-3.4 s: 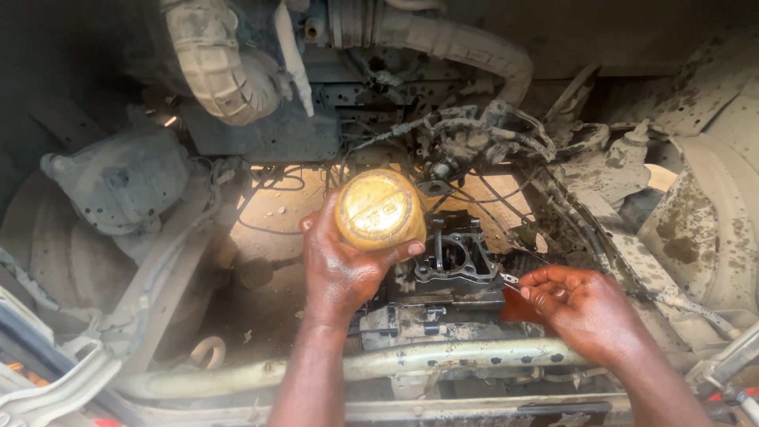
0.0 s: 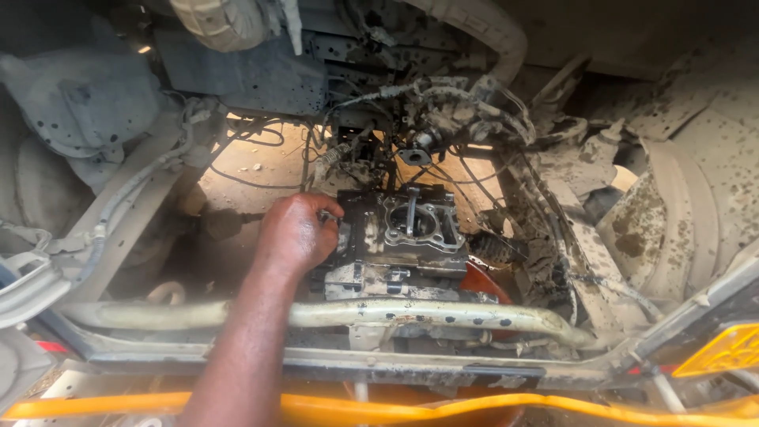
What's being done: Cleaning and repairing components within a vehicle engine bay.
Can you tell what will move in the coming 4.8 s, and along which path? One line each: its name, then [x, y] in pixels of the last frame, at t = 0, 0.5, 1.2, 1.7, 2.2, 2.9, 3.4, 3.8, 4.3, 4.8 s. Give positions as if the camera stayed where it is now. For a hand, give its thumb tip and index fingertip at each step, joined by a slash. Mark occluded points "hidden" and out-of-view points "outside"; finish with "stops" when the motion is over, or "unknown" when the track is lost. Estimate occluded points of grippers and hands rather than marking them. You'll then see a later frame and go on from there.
flat metal scraper strip: hidden hidden [497, 275] [476, 258] [481, 256] [483, 257] hidden hidden hidden hidden
left hand: [331, 229]/[341, 215] [297, 215]/[307, 204] [324, 241]/[340, 221] [325, 243]/[341, 221] [328, 234]/[342, 215] [327, 236]/[339, 218] [322, 233]/[336, 218] stops

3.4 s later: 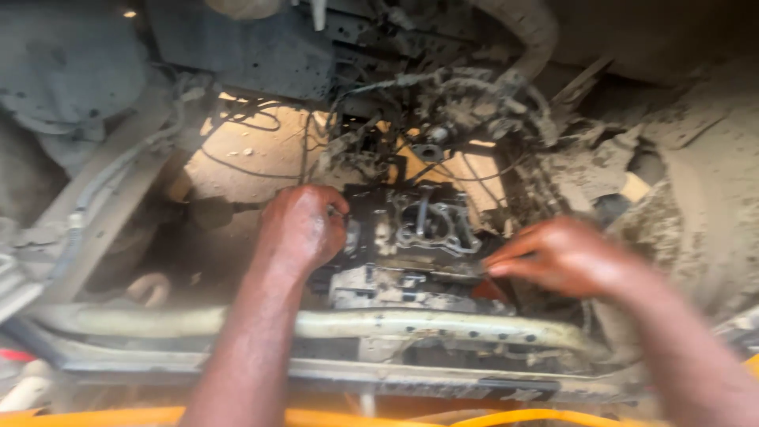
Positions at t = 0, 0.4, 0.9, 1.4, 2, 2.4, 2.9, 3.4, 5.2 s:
flat metal scraper strip: hidden hidden hidden hidden hidden hidden hidden [504, 273] [651, 424]
right hand: [491, 275]/[488, 271] [495, 266]/[495, 264] [464, 265]/[466, 263] [462, 275]/[457, 268] [457, 279]/[456, 270] [448, 266]/[447, 262] [468, 264]/[462, 260] [492, 288]/[487, 258] outside/[603, 426]

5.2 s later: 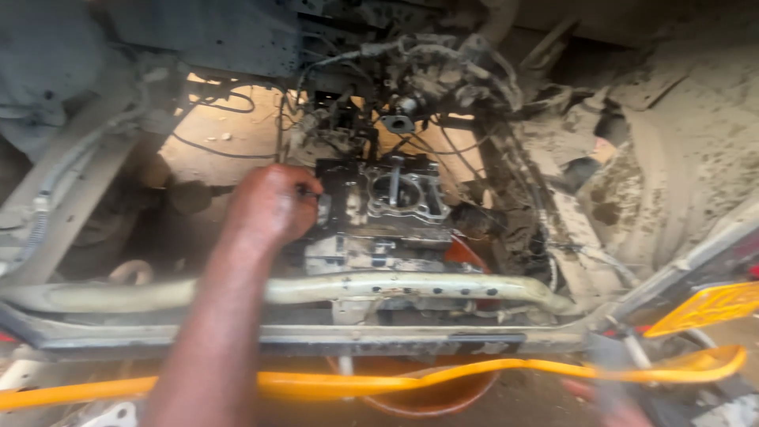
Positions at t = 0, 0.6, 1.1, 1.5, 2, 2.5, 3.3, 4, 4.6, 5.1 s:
flat metal scraper strip: [610, 374] [527, 287] [521, 202] [500, 239] [481, 253] [484, 235] [519, 231] stops
right hand: [583, 408]/[568, 378] [530, 305]/[509, 286] [527, 207]/[512, 203] [532, 286]/[528, 294] [502, 266]/[482, 247] [495, 257]/[473, 233] [470, 220]/[468, 221] [469, 222]/[461, 225] stops

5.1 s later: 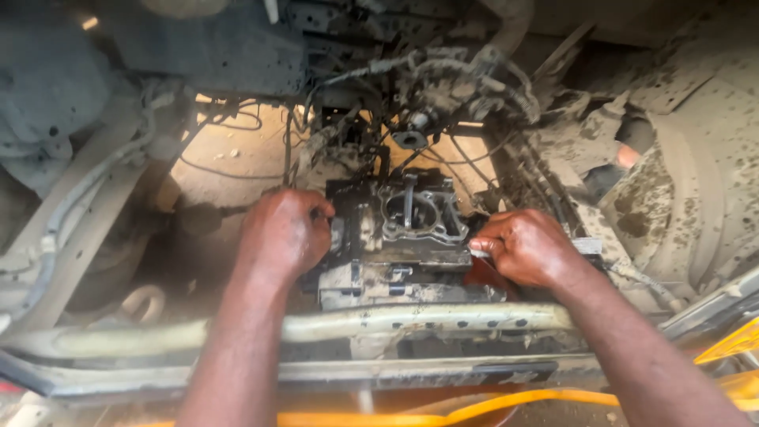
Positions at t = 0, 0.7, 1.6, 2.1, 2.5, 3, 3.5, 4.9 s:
right hand: [477, 246]/[472, 250] [485, 254]/[483, 251] [489, 238]/[487, 230] [495, 232]/[492, 224] [494, 226]/[496, 218] [488, 236]/[486, 230] [474, 254]/[472, 246] [477, 245]/[476, 240]

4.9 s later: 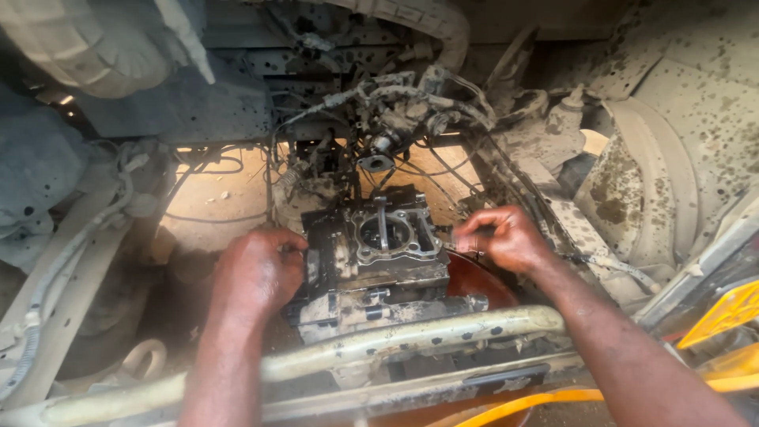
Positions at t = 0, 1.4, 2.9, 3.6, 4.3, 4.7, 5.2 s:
flat metal scraper strip: hidden hidden [469, 232] [502, 234] [505, 244] [468, 253] [495, 204]
left hand: [291, 261]/[303, 242] [282, 262]/[294, 241] [278, 268]/[291, 241] [274, 270]/[288, 246] [283, 248]/[296, 236] [291, 260]/[300, 243] [290, 272]/[310, 253]
right hand: [461, 248]/[460, 242] [460, 237]/[456, 227] [451, 246]/[449, 235] [454, 246]/[455, 239] [458, 270]/[452, 257] [447, 272]/[436, 245] [411, 275]/[402, 252]

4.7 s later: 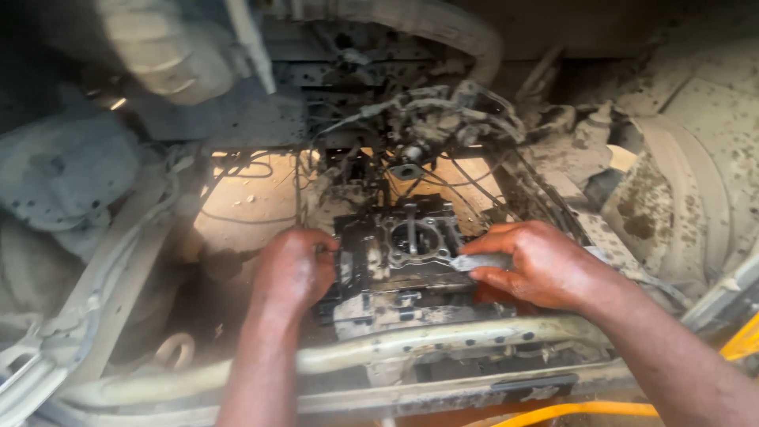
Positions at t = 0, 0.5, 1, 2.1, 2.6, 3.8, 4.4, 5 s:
flat metal scraper strip: [496, 261] [525, 215] [544, 229] [534, 212] [523, 201] [551, 215] hidden hidden
left hand: [324, 261]/[333, 245] [322, 272]/[342, 255] [334, 276]/[339, 258] [338, 274]/[339, 259] [339, 274]/[337, 259] [333, 272]/[333, 261] [339, 274]/[338, 258] [341, 272]/[339, 258]
right hand: [475, 279]/[464, 253] [440, 280]/[429, 258] [451, 269]/[486, 273] [455, 261]/[469, 265] [462, 275]/[431, 261] [453, 276]/[452, 266] [398, 287]/[407, 278] [387, 290]/[391, 280]

